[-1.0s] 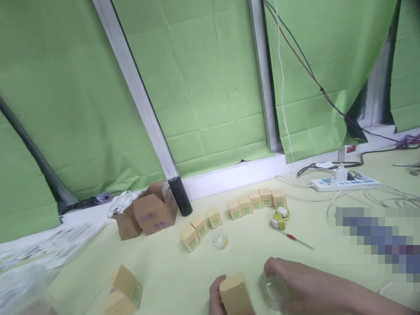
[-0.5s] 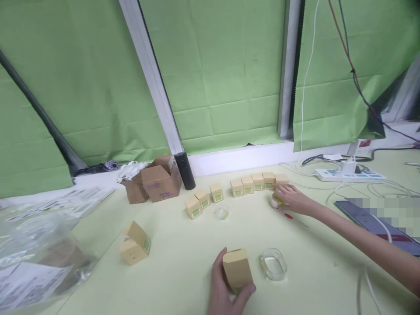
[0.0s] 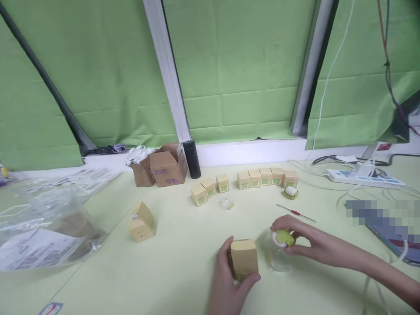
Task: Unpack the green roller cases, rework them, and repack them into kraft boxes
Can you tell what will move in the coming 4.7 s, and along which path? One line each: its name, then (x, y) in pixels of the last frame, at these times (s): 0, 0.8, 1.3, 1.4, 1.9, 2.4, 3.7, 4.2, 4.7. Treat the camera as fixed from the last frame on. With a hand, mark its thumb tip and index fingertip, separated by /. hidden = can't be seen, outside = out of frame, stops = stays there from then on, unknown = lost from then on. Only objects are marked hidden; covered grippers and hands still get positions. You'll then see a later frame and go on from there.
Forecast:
small kraft box: (245, 259) (246, 259) (246, 260) (246, 259) (247, 260) (247, 260) (248, 281) (255, 272) (255, 272)
green roller case top: (283, 238) (279, 250) (281, 250) (280, 245) (275, 246) (275, 249) (261, 270) hidden hidden
clear plastic case cover: (278, 256) (278, 256) (278, 257) (278, 256) (276, 255) (276, 257) (258, 279) hidden hidden
left hand: (251, 274)/(231, 241) (252, 276)/(232, 242) (252, 275)/(232, 242) (252, 275)/(232, 242) (253, 276)/(233, 242) (252, 277)/(233, 242) (256, 281)/(237, 256) (263, 300)/(247, 260) (261, 296)/(237, 253)
right hand: (289, 251)/(273, 234) (279, 264)/(266, 249) (281, 265)/(266, 243) (281, 262)/(268, 241) (277, 259)/(265, 244) (276, 261)/(264, 247) (271, 284)/(245, 265) (261, 264)/(250, 258) (251, 251)/(244, 258)

